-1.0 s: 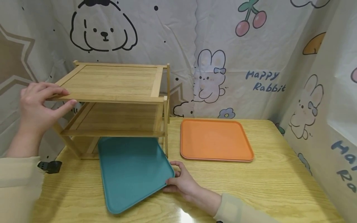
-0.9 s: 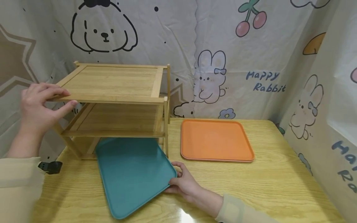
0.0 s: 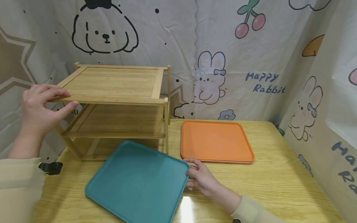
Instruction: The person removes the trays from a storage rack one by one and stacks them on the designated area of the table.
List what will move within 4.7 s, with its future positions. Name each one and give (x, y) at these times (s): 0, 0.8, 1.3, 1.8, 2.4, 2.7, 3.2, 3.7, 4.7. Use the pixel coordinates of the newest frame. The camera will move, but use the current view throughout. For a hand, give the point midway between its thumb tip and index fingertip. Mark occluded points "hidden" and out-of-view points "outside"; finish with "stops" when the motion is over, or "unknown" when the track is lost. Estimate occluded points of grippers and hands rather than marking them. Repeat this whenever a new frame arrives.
teal plastic tray: (139, 180) (160, 188) (181, 185) (207, 182) (227, 162) (226, 152) (224, 142) (221, 142) (219, 140)
right hand: (184, 165) (199, 157) (214, 149) (236, 144) (256, 134) (256, 127) (252, 122) (249, 121) (247, 130)

